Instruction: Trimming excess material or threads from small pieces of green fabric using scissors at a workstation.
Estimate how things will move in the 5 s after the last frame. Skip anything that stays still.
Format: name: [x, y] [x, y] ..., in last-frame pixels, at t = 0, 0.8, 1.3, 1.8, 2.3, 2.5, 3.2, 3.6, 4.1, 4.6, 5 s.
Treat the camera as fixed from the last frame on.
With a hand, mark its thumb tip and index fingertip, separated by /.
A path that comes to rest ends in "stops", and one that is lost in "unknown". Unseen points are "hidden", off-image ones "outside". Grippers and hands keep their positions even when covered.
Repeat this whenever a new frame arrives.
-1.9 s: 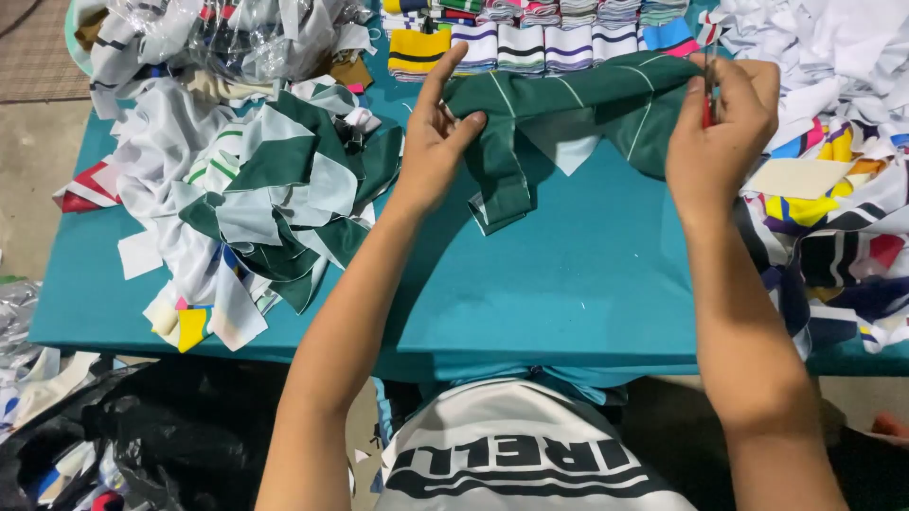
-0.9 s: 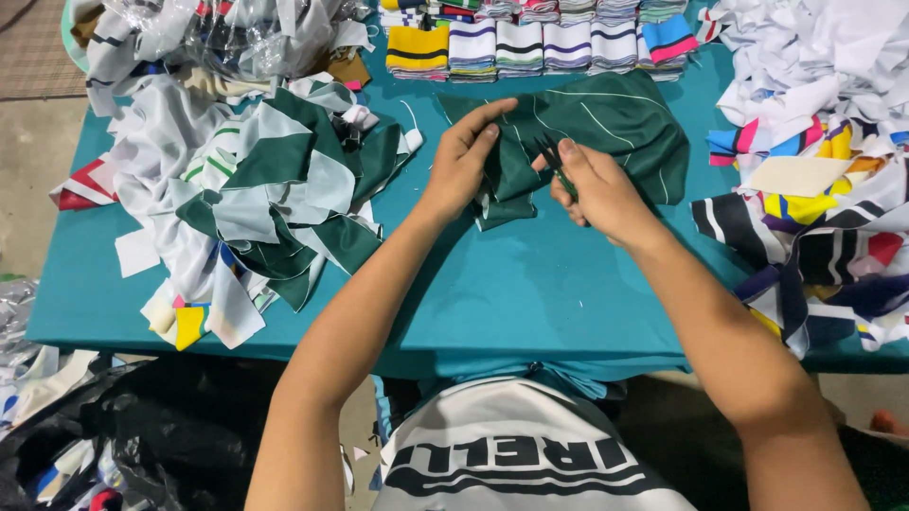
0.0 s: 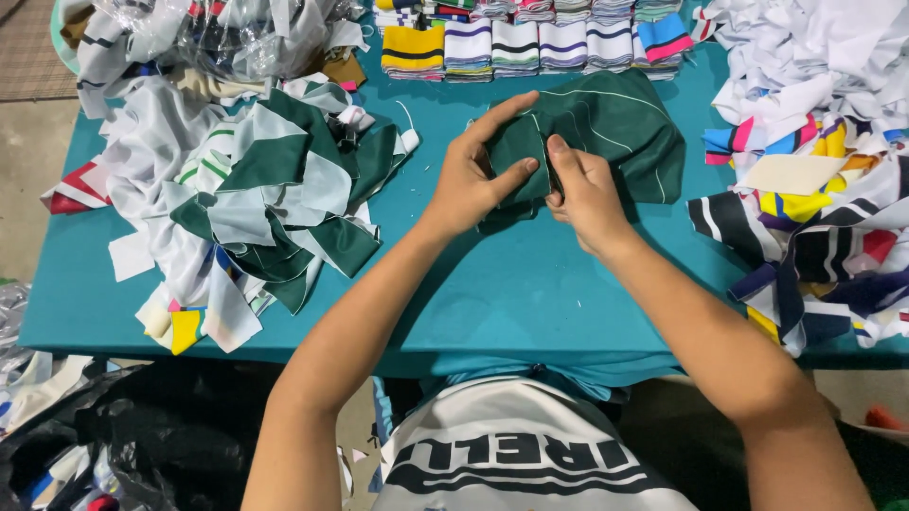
red-handled thread snips: [552, 173] [554, 172] [554, 174] [556, 174] [555, 174] [556, 172] [556, 172] [554, 173] [558, 170] [607, 135] [642, 111]
green fabric with thin white stripes: [599, 131] [600, 130] [602, 130] [605, 129] [604, 129] [605, 128] [605, 129] [605, 129] [606, 130] [602, 122] [577, 134]
bunch of green fabric strips: [511, 170] [515, 172] [520, 176] [522, 176] [520, 179] [523, 180] [523, 182] [520, 181] [524, 186] [510, 181] [482, 186]
left hand: [535, 160]/[532, 98] [540, 163]/[529, 91] [544, 171]/[527, 86] [548, 177]/[533, 90] [548, 182]/[536, 90] [546, 191]/[544, 97] [543, 189]/[541, 93] [543, 189]/[538, 91] [544, 201]/[549, 100] [530, 166]/[516, 83] [459, 115]/[467, 66]
right hand: [553, 141]/[554, 181] [553, 141]/[572, 180] [554, 141]/[567, 185] [556, 137]/[571, 183] [556, 139]/[567, 183] [559, 137]/[566, 182] [559, 137]/[557, 184] [556, 139]/[564, 189] [558, 135]/[567, 183] [568, 128]/[561, 170] [622, 123]/[617, 117]

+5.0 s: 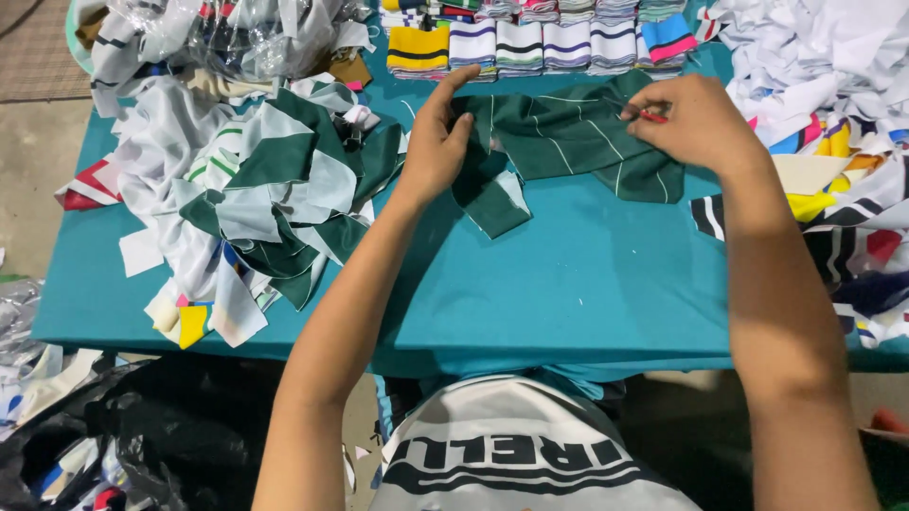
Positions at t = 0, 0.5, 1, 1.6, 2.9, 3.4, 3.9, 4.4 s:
red-handled thread snips: [650, 114] [627, 129] [750, 56] [666, 96] [553, 173] stops
green fabric with thin white stripes: [585, 136] [583, 149] [622, 141] [591, 141] [609, 140] stops
bunch of green fabric strips: [489, 187] [492, 187] [495, 192] [496, 192] [509, 187] stops
left hand: [466, 117]/[475, 68] [474, 118]/[496, 95] [495, 128]/[515, 108] [497, 145]/[500, 107] [534, 159]/[520, 94] [537, 162]/[519, 91] [541, 167]/[523, 94] [546, 172]/[525, 95]
right hand: [630, 126]/[625, 120] [611, 143]/[609, 136] [723, 78]/[706, 87] [659, 101]/[655, 75] [556, 146]/[548, 178] [551, 149]/[549, 178] [554, 145]/[562, 180] [557, 145]/[565, 180]

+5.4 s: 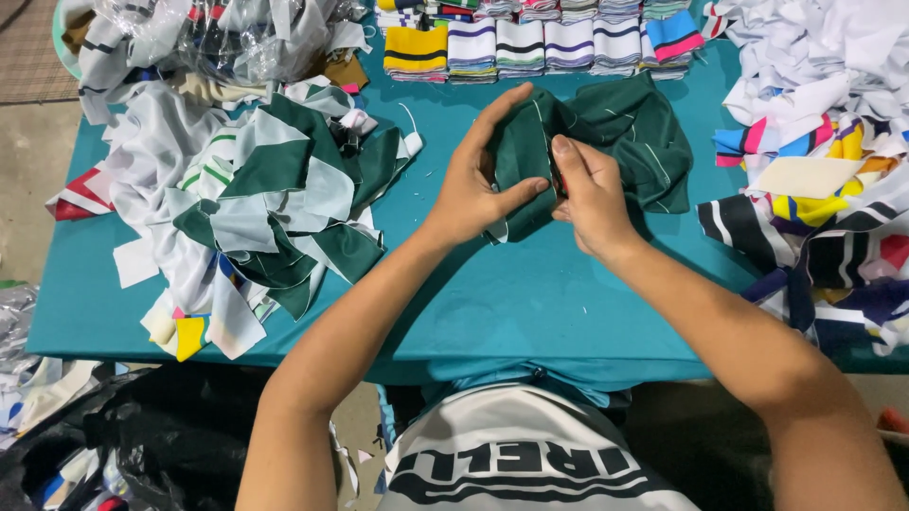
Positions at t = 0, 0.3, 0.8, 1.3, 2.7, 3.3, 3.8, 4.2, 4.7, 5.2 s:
red-handled thread snips: [557, 175] [558, 174] [558, 173] [560, 171] [558, 163] [680, 103] [696, 76] [556, 157] [536, 168] [547, 174]
green fabric with thin white stripes: [616, 139] [616, 138] [618, 138] [620, 137] [618, 137] [588, 137] [609, 136] [615, 129] [609, 130] [608, 131]
bunch of green fabric strips: [520, 182] [521, 181] [523, 179] [526, 179] [518, 180] [489, 187] [489, 187] [493, 189] stops
left hand: [545, 180]/[526, 91] [548, 181]/[528, 92] [550, 186]/[530, 91] [552, 189]/[537, 95] [539, 185]/[530, 90] [456, 114]/[462, 66] [470, 126]/[488, 88] [482, 127]/[492, 90] [508, 146]/[504, 88] [515, 148]/[504, 85]
right hand: [558, 142]/[562, 178] [559, 141]/[564, 179] [561, 138]/[561, 180] [564, 136]/[562, 173] [555, 138]/[548, 167] [662, 105]/[656, 95] [697, 90]/[707, 59] [559, 133]/[533, 169] [540, 146]/[539, 198] [543, 142]/[546, 175]

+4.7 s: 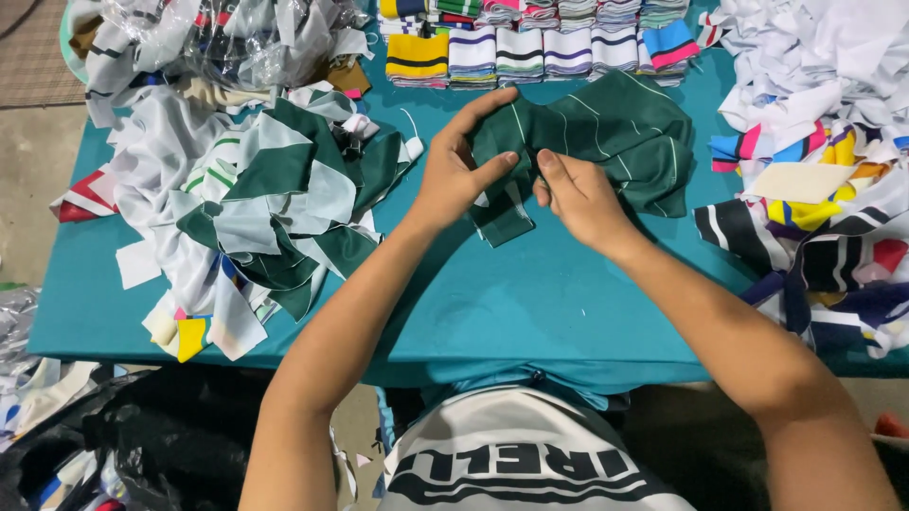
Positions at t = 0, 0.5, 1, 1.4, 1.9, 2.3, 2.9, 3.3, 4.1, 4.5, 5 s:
red-handled thread snips: [541, 173] [552, 179] [549, 179] [554, 181] [555, 181] [556, 181] [557, 181] [558, 181] [562, 179] stops
bunch of green fabric strips: [500, 192] [504, 192] [505, 192] [511, 187] [514, 182] [514, 180] [518, 175] [519, 174] [527, 172] stops
left hand: [514, 152]/[510, 94] [520, 154]/[510, 91] [525, 157]/[512, 91] [533, 165]/[521, 98] [537, 169]/[525, 97] [535, 170]/[523, 96] [541, 175]/[530, 101] [541, 174]/[528, 98] [547, 184]/[541, 104] [547, 186]/[542, 106] [551, 190]/[543, 108]
right hand: [545, 152]/[544, 204] [548, 148]/[551, 180] [543, 152]/[544, 182] [547, 148]/[545, 179] [549, 148]/[550, 178] [550, 148]/[550, 182] [552, 146]/[558, 182] [552, 147]/[559, 181] [558, 142]/[563, 179] stops

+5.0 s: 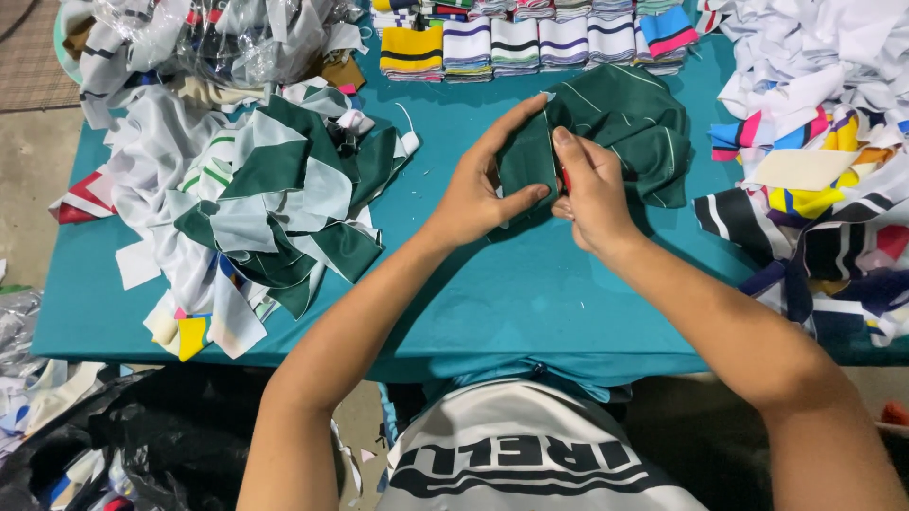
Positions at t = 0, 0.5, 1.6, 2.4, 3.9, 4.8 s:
red-handled thread snips: [562, 170] [564, 169] [565, 163] [599, 123] [596, 133] [563, 161]
green fabric with thin white stripes: [625, 128] [626, 126] [626, 128] [582, 121] [599, 129] [576, 135]
bunch of green fabric strips: [525, 168] [528, 168] [528, 170] [501, 185] [494, 163] [538, 197]
left hand: [548, 185]/[538, 101] [550, 188]/[540, 98] [546, 194]/[544, 103] [508, 168]/[501, 168] [520, 188]/[523, 120] [526, 184]/[527, 174]
right hand: [559, 134]/[562, 173] [560, 132]/[561, 172] [563, 128]/[562, 171] [584, 122]/[587, 107] [584, 140]/[561, 101] [527, 191]/[524, 150]

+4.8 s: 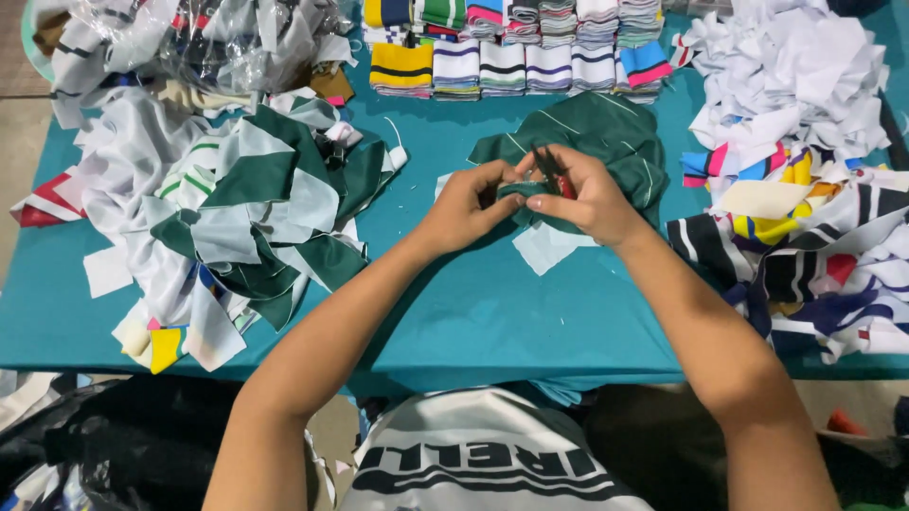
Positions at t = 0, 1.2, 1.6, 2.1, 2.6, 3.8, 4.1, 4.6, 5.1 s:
red-handled thread snips: [558, 176] [668, 95] [634, 112] [579, 153] [597, 159] [597, 132] [571, 168] [659, 104] [624, 130]
green fabric with thin white stripes: [594, 142] [594, 142] [594, 142] [575, 152] [581, 156] [565, 158] [533, 159] [541, 147] [525, 152]
bunch of green fabric strips: [531, 210] [408, 126] [235, 144] [281, 157] stops
left hand: [521, 197]/[523, 187] [365, 83]/[371, 72] [157, 4]/[156, 8] [425, 143]/[405, 108] [496, 134]/[508, 146] [511, 159]/[523, 134] [456, 128]/[464, 101] [435, 106]/[450, 129] [397, 84]/[430, 89]
right hand: [523, 204]/[520, 163] [630, 101]/[629, 104] [603, 116]/[604, 118] [563, 155]/[563, 141] [552, 193]/[569, 135] [567, 123]/[581, 133] [551, 196]/[559, 172] [616, 103]/[619, 97] [590, 136]/[581, 136]

